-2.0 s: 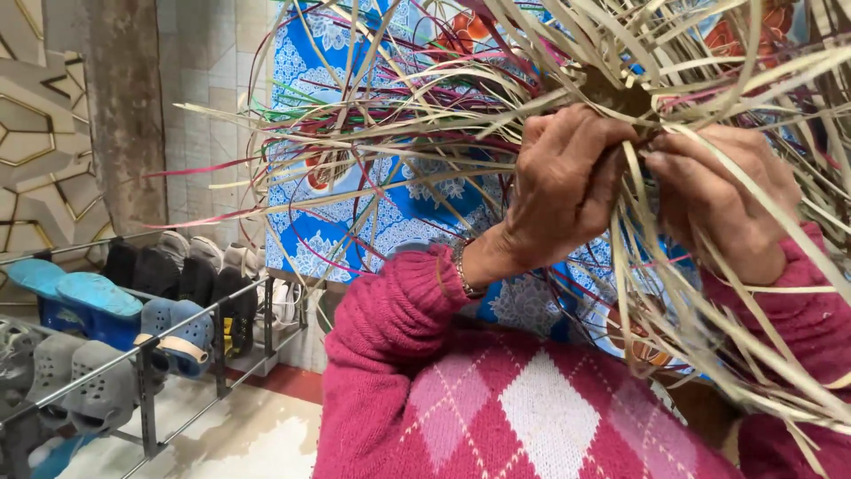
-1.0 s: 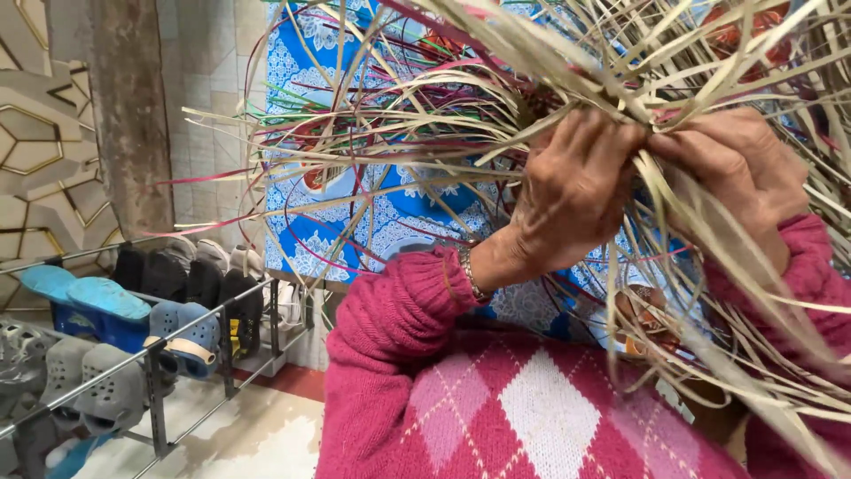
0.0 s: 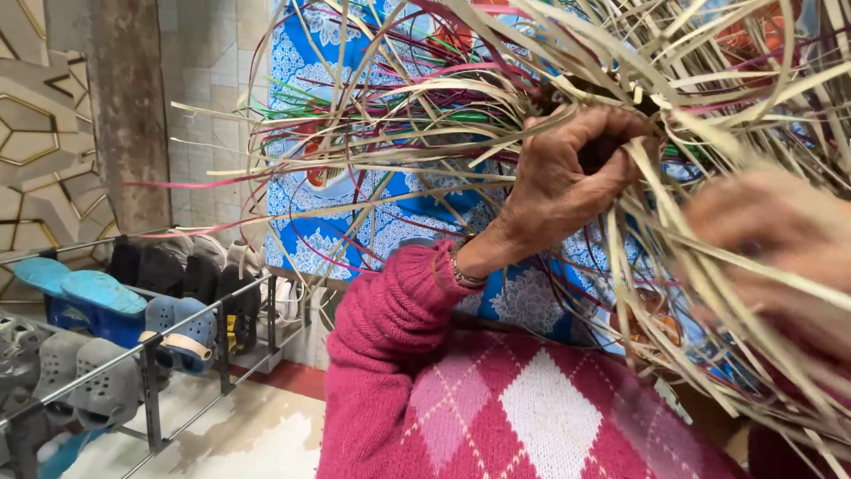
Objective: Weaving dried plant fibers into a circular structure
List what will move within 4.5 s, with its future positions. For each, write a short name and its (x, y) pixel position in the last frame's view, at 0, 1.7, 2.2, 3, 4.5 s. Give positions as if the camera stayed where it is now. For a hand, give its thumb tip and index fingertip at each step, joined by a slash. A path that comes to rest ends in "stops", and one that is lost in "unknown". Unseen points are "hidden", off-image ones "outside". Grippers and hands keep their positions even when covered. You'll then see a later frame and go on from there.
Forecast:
partly woven straw basket with long loose strands: (605, 104) (598, 114) (596, 126) (597, 126) (567, 148)
left hand: (645, 148)/(647, 135) (629, 175)/(623, 168) (588, 175)/(600, 171) (600, 181)/(621, 175) (588, 200)/(593, 187)
right hand: (689, 277)/(692, 232) (695, 203)/(703, 215) (630, 177)/(644, 158) (678, 183)/(666, 163) (601, 216)/(607, 201)

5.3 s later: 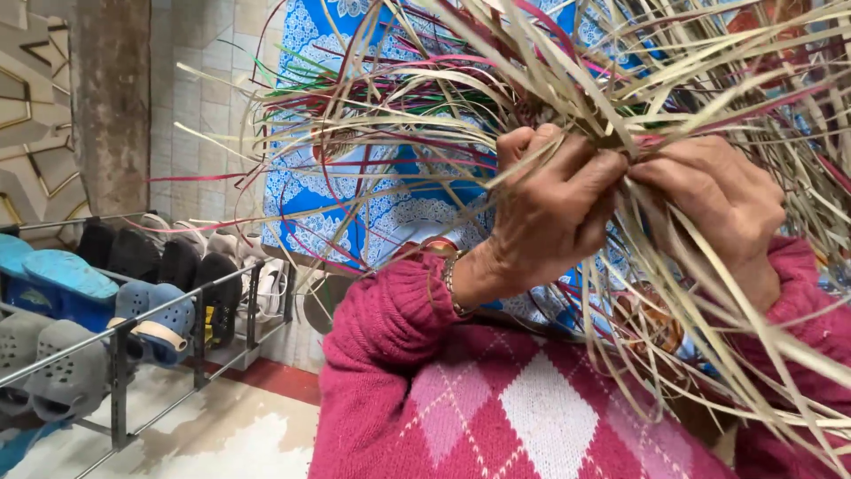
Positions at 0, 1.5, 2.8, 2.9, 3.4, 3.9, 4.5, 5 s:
partly woven straw basket with long loose strands: (592, 128) (582, 130) (577, 145) (575, 148) (574, 143) (532, 158) (550, 166) (543, 176)
left hand: (615, 182)/(626, 164) (623, 184)/(618, 173) (589, 198)/(603, 193) (571, 202)/(592, 188) (580, 199)/(586, 184) (538, 223)/(549, 186) (415, 212)/(428, 190) (542, 229)/(538, 219)
right hand: (634, 181)/(634, 161) (746, 361)/(694, 309) (708, 277)/(676, 255) (675, 266)/(667, 229) (629, 235)/(611, 197) (554, 217)/(543, 203) (589, 203)/(581, 193) (584, 211)/(575, 197)

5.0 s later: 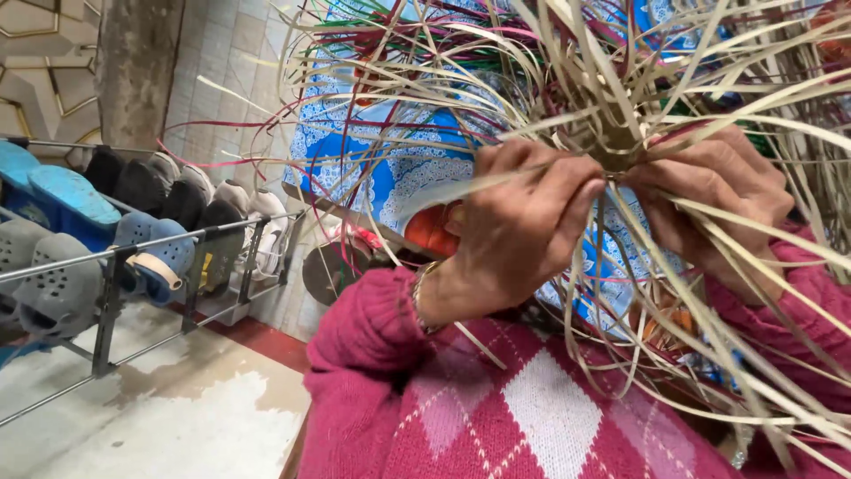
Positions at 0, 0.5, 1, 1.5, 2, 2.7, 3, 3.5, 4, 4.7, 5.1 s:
partly woven straw basket with long loose strands: (605, 136) (614, 127) (612, 125) (608, 133) (579, 133) (597, 138) (603, 126) stops
left hand: (599, 185)/(594, 177) (453, 200)/(492, 134) (219, 198)/(337, 223) (601, 182)/(602, 161) (603, 193)/(612, 170) (595, 209)/(607, 175) (604, 171)/(604, 175) (624, 188)/(627, 172) (609, 173)/(605, 178) (617, 182)/(635, 163) (616, 173)/(631, 159)
right hand: (635, 183)/(631, 164) (644, 167)/(646, 162) (638, 157)/(649, 153) (621, 184)/(629, 179) (616, 213)/(610, 202) (628, 191)/(622, 181) (635, 214)/(624, 187) (651, 188)/(647, 156) (622, 194)/(633, 182) (649, 186)/(659, 171) (636, 205)/(651, 195)

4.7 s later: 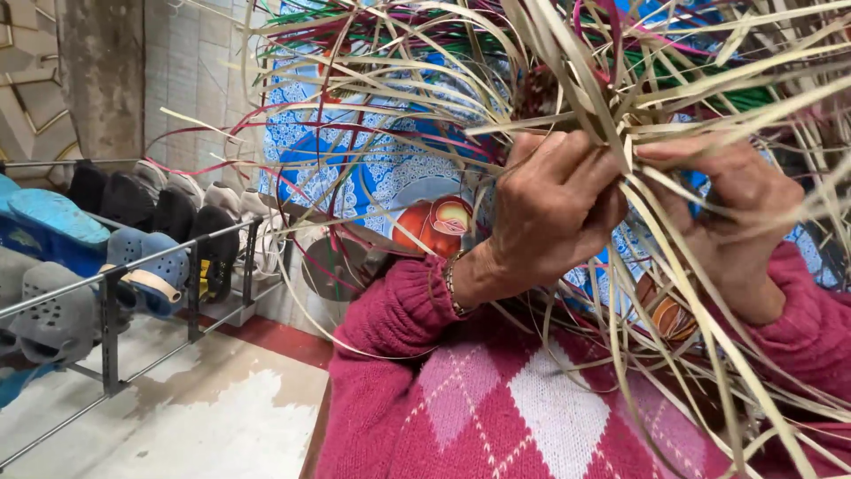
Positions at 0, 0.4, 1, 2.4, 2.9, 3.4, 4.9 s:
partly woven straw basket with long loose strands: (588, 114) (589, 115) (704, 48) (674, 64) (691, 40) (710, 24) (685, 70)
left hand: (609, 176)/(626, 156) (607, 167)/(622, 153) (679, 130)/(707, 91) (662, 144)/(655, 148) (666, 132)/(663, 111) (657, 118)/(679, 91) (648, 133)/(648, 119)
right hand: (645, 176)/(655, 159) (633, 191)/(648, 181) (661, 241)/(681, 170) unknown

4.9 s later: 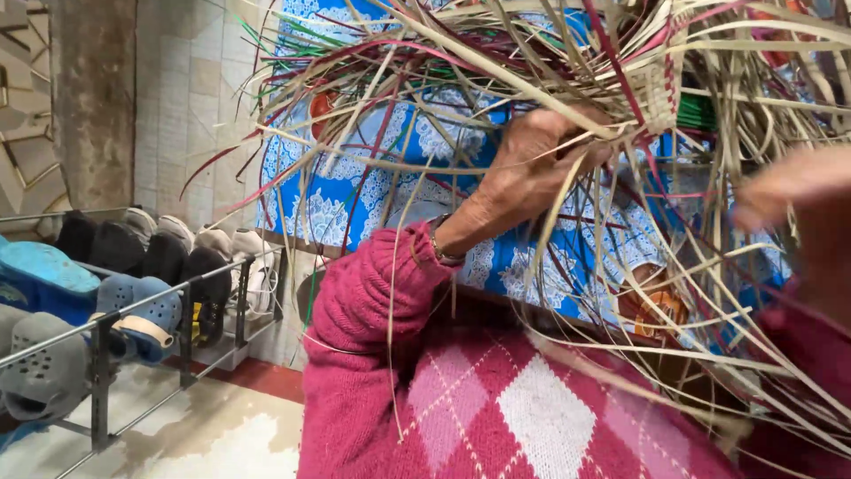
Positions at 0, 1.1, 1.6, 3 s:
partly woven straw basket with long loose strands: (636, 93) (644, 113) (650, 111) (694, 99)
left hand: (611, 149)/(610, 136) (640, 149)/(643, 131) (639, 157)/(641, 151) (678, 160)/(683, 152)
right hand: (732, 166)/(723, 179) (656, 166)/(656, 160) (641, 167)/(654, 171) (690, 176)/(678, 181)

